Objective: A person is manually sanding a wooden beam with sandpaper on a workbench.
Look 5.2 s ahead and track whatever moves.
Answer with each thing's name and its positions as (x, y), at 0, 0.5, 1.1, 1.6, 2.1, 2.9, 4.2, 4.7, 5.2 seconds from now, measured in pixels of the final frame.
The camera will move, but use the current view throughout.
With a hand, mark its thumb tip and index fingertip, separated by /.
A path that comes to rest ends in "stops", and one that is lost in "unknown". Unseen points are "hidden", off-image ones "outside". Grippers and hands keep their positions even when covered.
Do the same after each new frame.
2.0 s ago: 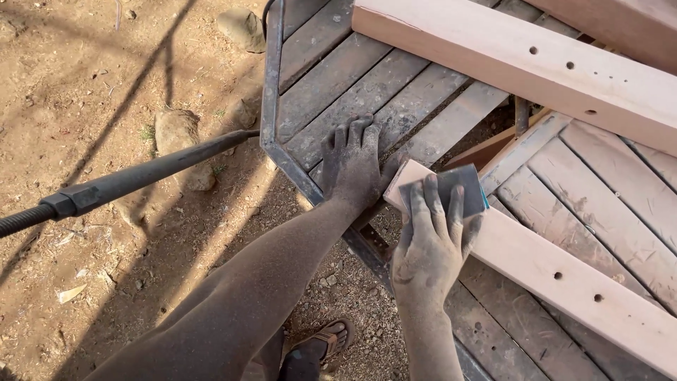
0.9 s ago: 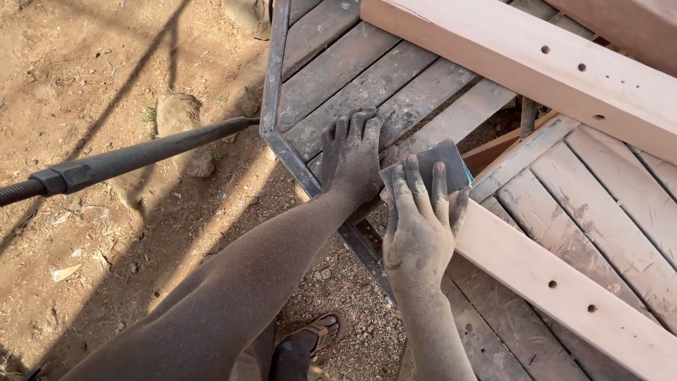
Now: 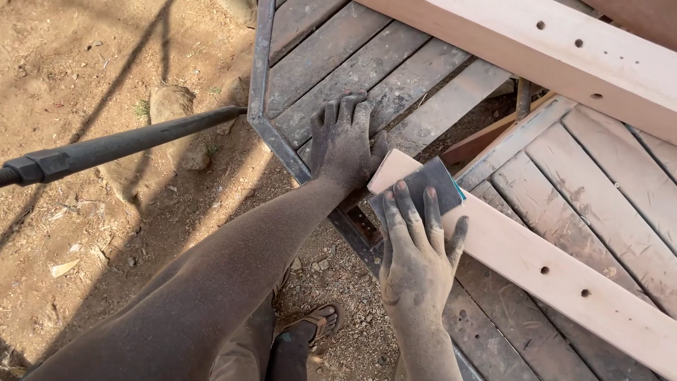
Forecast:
folded dark sandpaper: (419, 193) (499, 244) (452, 233) outside (419, 217) (567, 308) outside outside (480, 224)
slim pale wooden beam with two holes: (642, 329) (660, 340) (666, 345) (664, 336) (673, 344) (649, 333) stops
right hand: (391, 235)/(389, 193) (450, 265)/(467, 236) (407, 253)/(427, 222) (664, 353)/outside (373, 231)/(394, 204) (516, 304)/(549, 288) (643, 346)/(674, 340) (675, 362)/outside (427, 244)/(452, 207)

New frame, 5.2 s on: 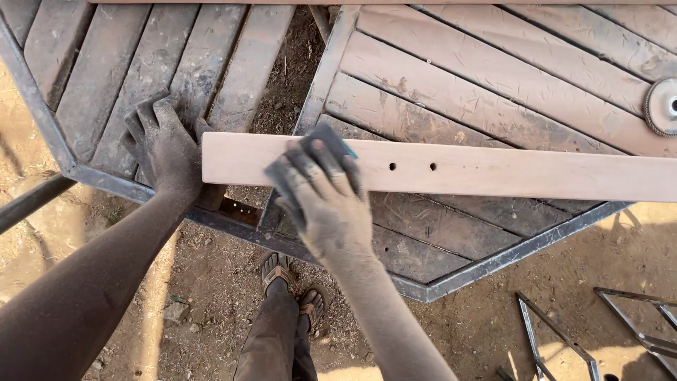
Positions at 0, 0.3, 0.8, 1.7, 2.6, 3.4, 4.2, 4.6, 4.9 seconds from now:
folded dark sandpaper: (312, 161) (519, 149) (436, 149) (274, 168) (309, 167) outside outside outside outside
slim pale wooden beam with two holes: (501, 173) (503, 170) (509, 174) (464, 171) (492, 170) (533, 178) (490, 182) (486, 185) (542, 179)
left hand: (198, 126)/(175, 104) (200, 126)/(176, 98) (201, 125)/(175, 97) (234, 214)/(208, 156) (237, 224)/(203, 151) (492, 148)/(464, 162) (462, 157)/(446, 162) (458, 160)/(442, 159) (634, 152)/(602, 162)
right hand: (276, 203)/(281, 159) (489, 142)/(506, 137) (423, 160)/(422, 142) (240, 184)/(254, 161) (286, 176)/(290, 151) outside outside outside outside

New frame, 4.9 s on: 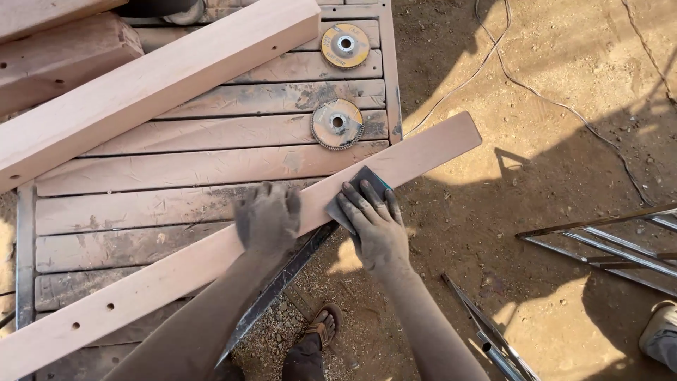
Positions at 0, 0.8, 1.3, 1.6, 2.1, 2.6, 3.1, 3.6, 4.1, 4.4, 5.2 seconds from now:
folded dark sandpaper: (359, 198) (417, 165) (484, 143) (477, 150) (463, 146) (455, 139) (451, 127) (437, 162) (471, 132) (475, 130) (447, 141)
slim pale wooden beam with two holes: (182, 271) (239, 241) (224, 252) (233, 242) (236, 250) (232, 250) (221, 257) (216, 257) (213, 265) (206, 269) (186, 269)
left hand: (289, 194)/(282, 208) (366, 149)/(350, 162) (367, 151)/(354, 164) (364, 153)/(353, 167) (362, 154)/(352, 168) (361, 153)/(350, 168) (358, 155)/(349, 169) (355, 153)/(348, 165) (353, 153)/(347, 160) (349, 152)/(346, 159) (346, 155)/(345, 161)
right hand: (352, 221)/(352, 187) (391, 188)/(398, 157) (464, 149)/(476, 130) (455, 167)/(460, 146) (437, 161)/(450, 136) (435, 168)/(436, 138) (425, 138)/(434, 117) (420, 189)/(419, 163) (447, 142)/(455, 124) (456, 138)/(465, 118) (424, 150)/(433, 132)

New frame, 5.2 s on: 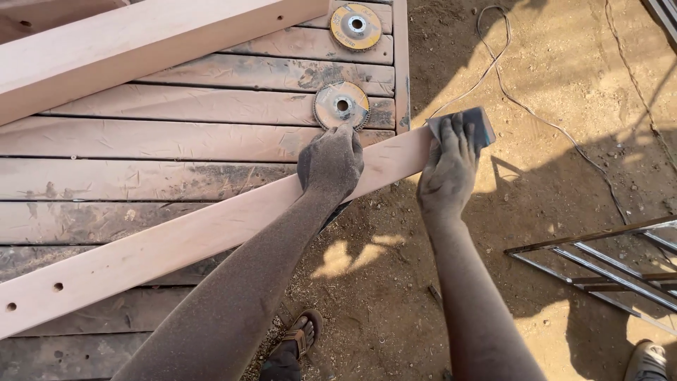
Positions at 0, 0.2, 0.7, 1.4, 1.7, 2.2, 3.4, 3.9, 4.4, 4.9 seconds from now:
folded dark sandpaper: (461, 131) (353, 188) (329, 188) (444, 145) (356, 179) (379, 165) (390, 183) (298, 211) (284, 210) (286, 214)
slim pale wooden beam with two holes: (156, 248) (152, 254) (150, 255) (150, 253) (153, 254) (147, 252) (142, 257) (147, 256) (138, 255) (136, 255)
left hand: (351, 136)/(349, 143) (303, 168)/(299, 177) (232, 192)/(220, 206) (231, 192)/(219, 205) (235, 193)/(221, 207) (233, 194)/(218, 207) (229, 201)/(222, 207) (219, 190)/(216, 205) (216, 183)/(209, 207) (211, 186)/(208, 209)
right hand: (436, 139)/(446, 121) (328, 216)/(334, 184) (306, 217)/(306, 186) (417, 150)/(422, 129) (324, 203)/(324, 173) (361, 196)/(348, 167) (368, 204)/(362, 177) (298, 232)/(281, 209) (258, 249)/(251, 222) (264, 256)/(255, 230)

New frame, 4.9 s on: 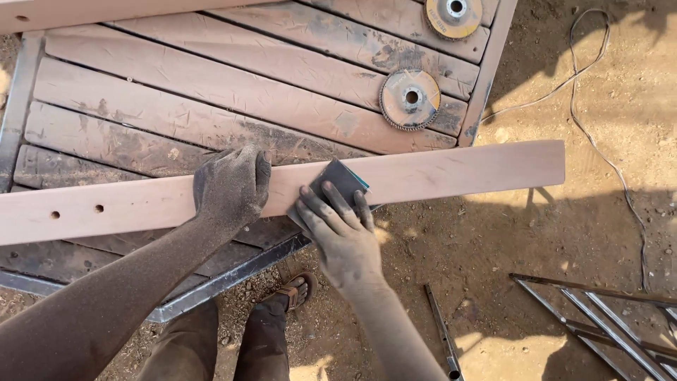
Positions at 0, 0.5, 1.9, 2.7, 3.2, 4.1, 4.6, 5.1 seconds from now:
folded dark sandpaper: (329, 194) (318, 184) (252, 196) (213, 191) (247, 191) outside outside (27, 231)
slim pale wooden beam with two holes: (181, 200) (176, 201) (194, 197) (177, 201) (120, 208) (28, 221) (36, 214) (34, 220)
left hand: (264, 148)/(254, 169) (264, 145)/(255, 162) outside outside outside outside outside outside
right hand: (298, 230)/(296, 202) (286, 218)/(284, 189) (246, 224)/(225, 195) (189, 204)/(193, 174) (220, 185)/(235, 164) outside outside outside/(52, 210)

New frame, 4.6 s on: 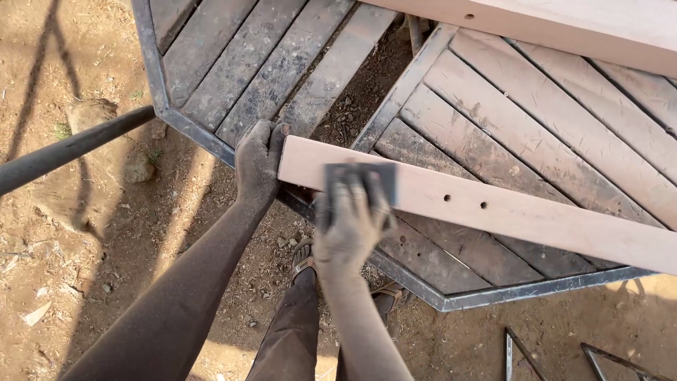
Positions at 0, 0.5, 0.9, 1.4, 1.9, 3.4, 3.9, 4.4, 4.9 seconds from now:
folded dark sandpaper: (360, 186) (520, 230) (437, 196) (307, 168) (392, 185) (417, 209) (459, 222) (352, 192) (386, 179)
left hand: (285, 128)/(280, 143) (282, 127)/(275, 145) (279, 132)/(274, 131) stops
right hand: (320, 193)/(331, 177) (491, 231)/(505, 212) (404, 219)/(407, 201) (274, 200)/(277, 172) (349, 191)/(362, 171) (386, 223)/(391, 194) (425, 228)/(439, 204) (316, 206)/(324, 176) (339, 192)/(353, 165)

